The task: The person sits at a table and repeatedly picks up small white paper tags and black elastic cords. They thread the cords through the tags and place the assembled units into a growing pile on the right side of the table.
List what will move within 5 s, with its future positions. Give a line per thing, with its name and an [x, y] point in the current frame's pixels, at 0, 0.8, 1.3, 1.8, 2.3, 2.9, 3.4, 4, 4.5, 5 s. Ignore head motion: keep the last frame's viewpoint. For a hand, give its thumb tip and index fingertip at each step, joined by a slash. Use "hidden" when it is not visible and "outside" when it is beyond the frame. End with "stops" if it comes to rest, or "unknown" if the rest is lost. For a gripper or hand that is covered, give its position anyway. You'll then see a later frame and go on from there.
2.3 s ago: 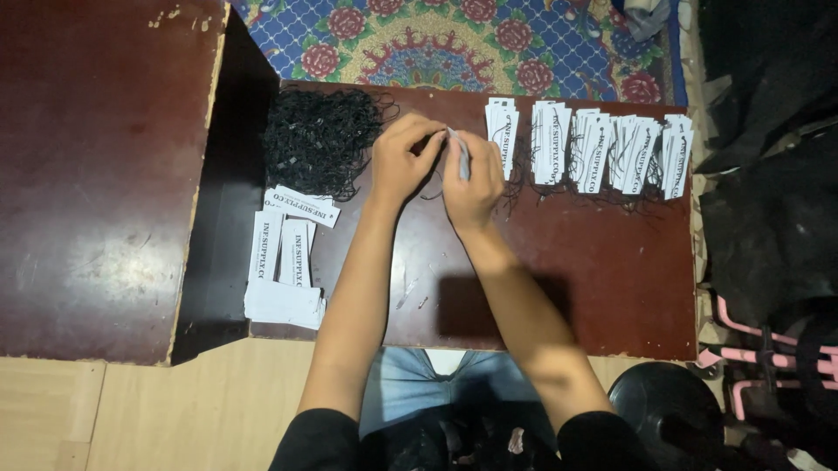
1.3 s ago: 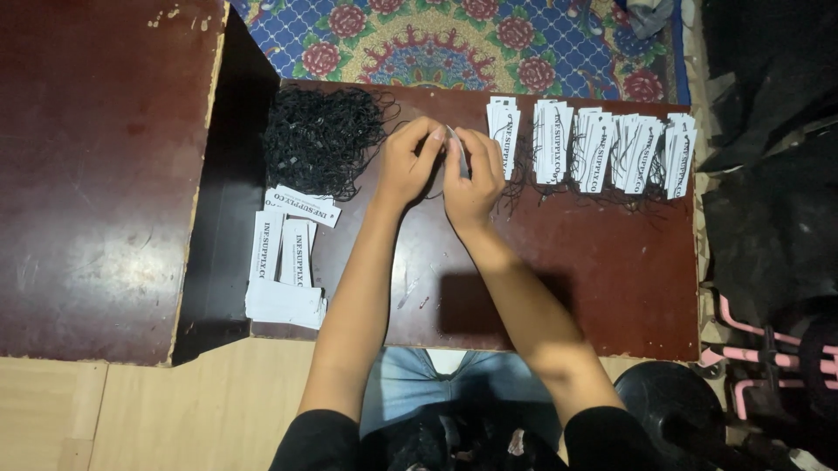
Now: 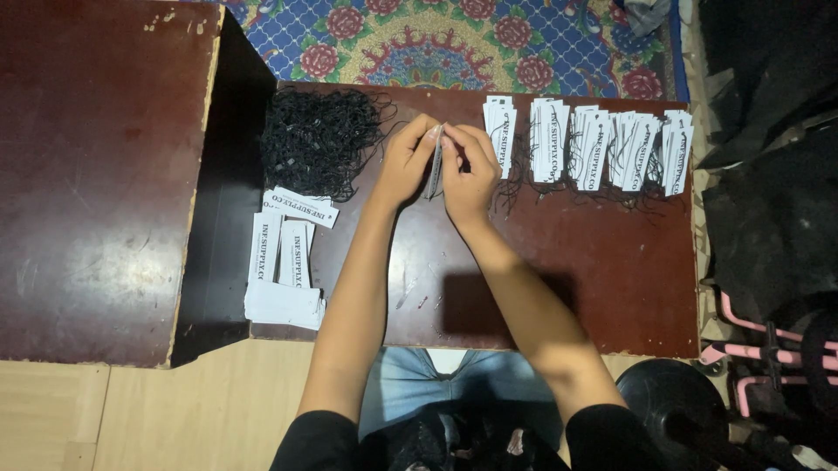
white paper tag: [435, 164] [437, 174] [428, 183] [418, 144] [408, 133] [431, 142] [433, 139] [404, 123] [436, 142] [478, 146]
black elastic cord: [439, 131] [439, 140] [445, 141] [413, 117] [400, 112] [422, 120] [420, 116] [390, 114] [429, 127] hidden
left hand: [437, 128]/[444, 141] [439, 134]/[440, 149] [451, 140]/[445, 155] [410, 108]/[416, 111] [394, 101]/[395, 97] [422, 115]/[419, 112] [417, 112]/[413, 109] [378, 101]/[376, 100] [430, 117]/[427, 117] [396, 108]/[415, 117]
right hand: [448, 136]/[445, 127] [449, 140]/[445, 139] [450, 145]/[450, 149] [425, 178]/[423, 187] [415, 170]/[412, 174] [420, 153]/[435, 149] [426, 150]/[438, 147] [406, 169]/[406, 168] [427, 151]/[435, 152] [465, 149]/[477, 157]

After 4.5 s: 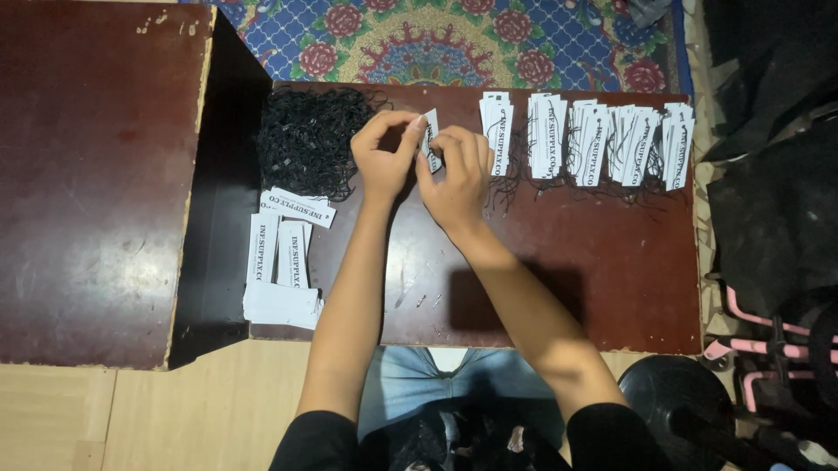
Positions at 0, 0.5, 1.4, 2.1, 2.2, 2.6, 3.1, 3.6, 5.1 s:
white paper tag: [431, 140] [473, 144] [589, 135] [614, 129] [605, 128] [593, 133] [589, 145] stops
left hand: [425, 115]/[422, 115] [391, 107]/[411, 115] [395, 106]/[413, 115] [400, 105]/[415, 117] [401, 105]/[416, 117] [399, 104]/[414, 116] [326, 106]/[353, 118] [329, 105]/[358, 121] [335, 101]/[362, 118]
right hand: [423, 150]/[431, 150] [461, 147]/[474, 154] [583, 134]/[593, 135] [595, 138]/[610, 134] [589, 139]/[604, 134] [583, 137]/[605, 129] [418, 167]/[411, 144] [393, 178]/[375, 139] [402, 148]/[409, 153]

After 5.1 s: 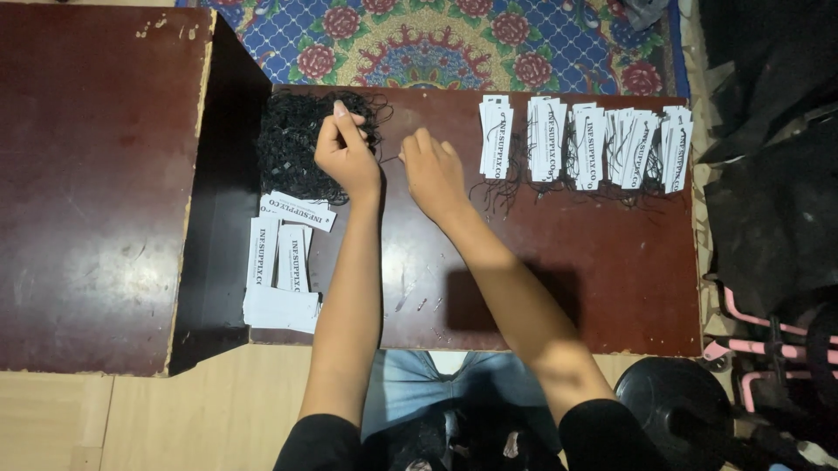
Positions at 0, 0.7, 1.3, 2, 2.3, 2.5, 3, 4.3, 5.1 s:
white paper tag: [300, 211] [300, 211] [300, 211] [300, 211] [300, 211] [300, 211] [300, 211] [293, 207] [443, 173]
black elastic cord: [390, 158] [422, 145] [427, 137] [407, 140] [415, 134] [419, 134] [425, 139] [441, 152] [441, 142]
left hand: [336, 107]/[363, 123] [375, 107]/[389, 136] [411, 121]/[427, 113] [410, 114]/[428, 126] [419, 123]/[429, 133] [421, 125]/[429, 129] [427, 135]/[428, 132] [435, 136]/[436, 131] [443, 140]/[437, 128]
right hand: [402, 152]/[409, 157] [470, 140]/[458, 142] [442, 136]/[438, 135] [416, 143]/[403, 141] [427, 140]/[413, 136] [433, 138]/[419, 132] [435, 140]/[428, 132] [321, 214]/[331, 213] [444, 167]/[448, 148]

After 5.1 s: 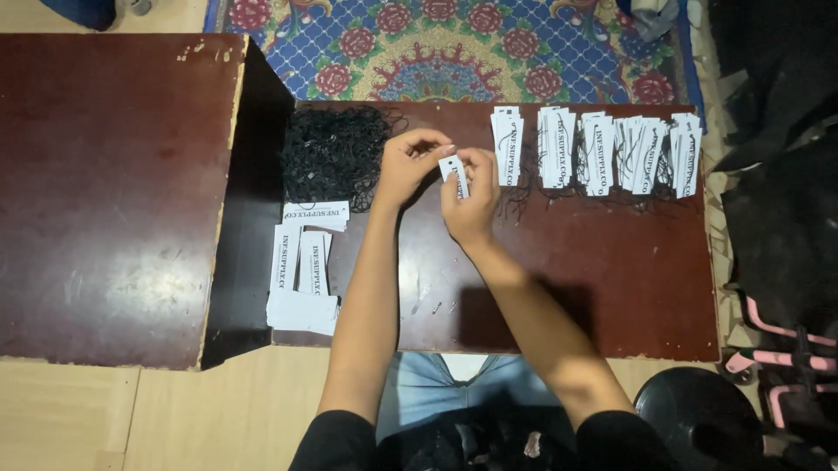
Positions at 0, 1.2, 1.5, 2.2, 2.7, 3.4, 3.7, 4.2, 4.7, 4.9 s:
white paper tag: [456, 178] [461, 169] [463, 165] [437, 146] [435, 143] [442, 132] [443, 134] [439, 133] [513, 110] [568, 104]
black elastic cord: [453, 149] [447, 151] [448, 149] [423, 130] [416, 122] [428, 124] [431, 128] [428, 126] hidden hidden
left hand: [455, 147]/[449, 136] [453, 157]/[449, 116] [450, 153]/[448, 125] [419, 127]/[411, 113] [411, 116]/[396, 112] [414, 118]/[409, 109] [427, 125]/[432, 120] [418, 121]/[428, 119] [426, 125]/[434, 125] [427, 126]/[434, 126]
right hand: [456, 172]/[460, 154] [459, 158]/[455, 144] [458, 152]/[455, 150] [441, 193]/[438, 200] [436, 166]/[454, 166] [440, 159]/[451, 159] [439, 163]/[450, 162] [442, 164]/[452, 161] [507, 139]/[512, 140] [550, 131]/[558, 134]

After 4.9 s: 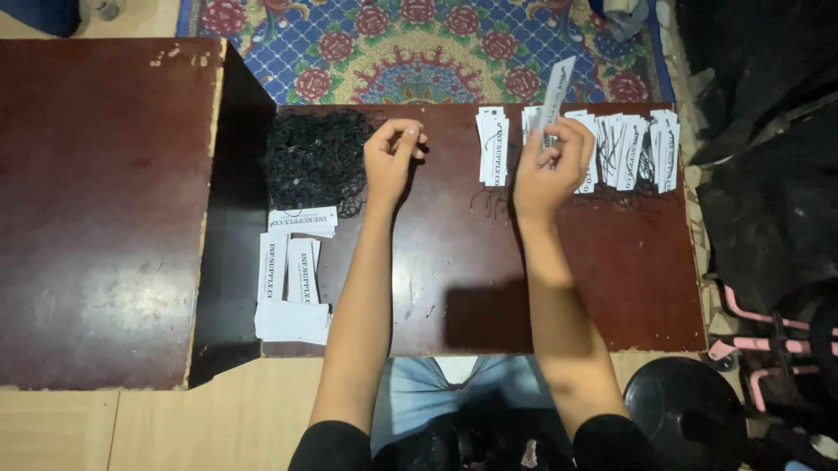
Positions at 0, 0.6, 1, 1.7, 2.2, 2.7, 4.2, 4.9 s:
white paper tag: [554, 102] [613, 133] [621, 128] [567, 136] [499, 145] [496, 148] [487, 144] [487, 144]
black elastic cord: hidden hidden hidden hidden hidden hidden [380, 156] [401, 133]
left hand: [414, 127]/[420, 127] [420, 126]/[425, 127] [421, 127]/[426, 127] [421, 127]/[427, 127] [421, 127]/[427, 126] [420, 126]/[425, 126] [338, 119]/[346, 117] [394, 125]/[393, 129]
right hand: [537, 129]/[544, 132] [595, 158]/[603, 161] [599, 157]/[604, 161] [550, 166]/[562, 170] [491, 177]/[504, 181] [483, 177]/[501, 178] [379, 155]/[387, 154] [408, 129]/[412, 124]

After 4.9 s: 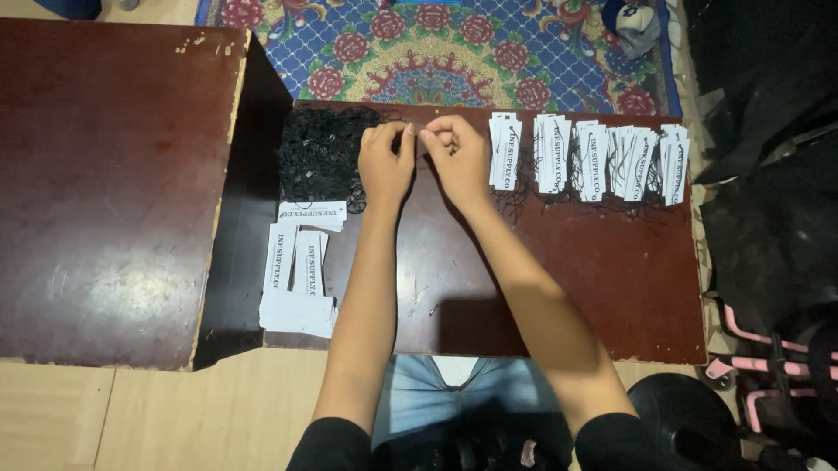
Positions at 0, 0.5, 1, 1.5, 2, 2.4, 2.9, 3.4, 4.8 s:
white paper tag: [313, 211] [313, 211] [313, 211] [313, 211] [313, 211] [313, 213] [308, 181] [473, 203] [469, 196]
black elastic cord: [418, 136] [436, 165] [478, 160] [461, 161] [467, 151] [466, 154] [466, 149] [470, 149] [464, 154]
left hand: [411, 128]/[409, 132] [388, 118]/[405, 133] [407, 129]/[419, 137] [468, 161]/[470, 153] [459, 153]/[463, 149] [459, 156]/[463, 152] [456, 151]/[462, 145] [463, 153]/[467, 144] [472, 172]/[477, 165]
right hand: [425, 133]/[429, 129] [472, 140]/[471, 130] [496, 153]/[494, 142] [463, 156]/[467, 158] [393, 174]/[397, 172] [341, 219]/[341, 210] [344, 188]/[340, 190] [480, 171]/[478, 166] [475, 167]/[476, 168]

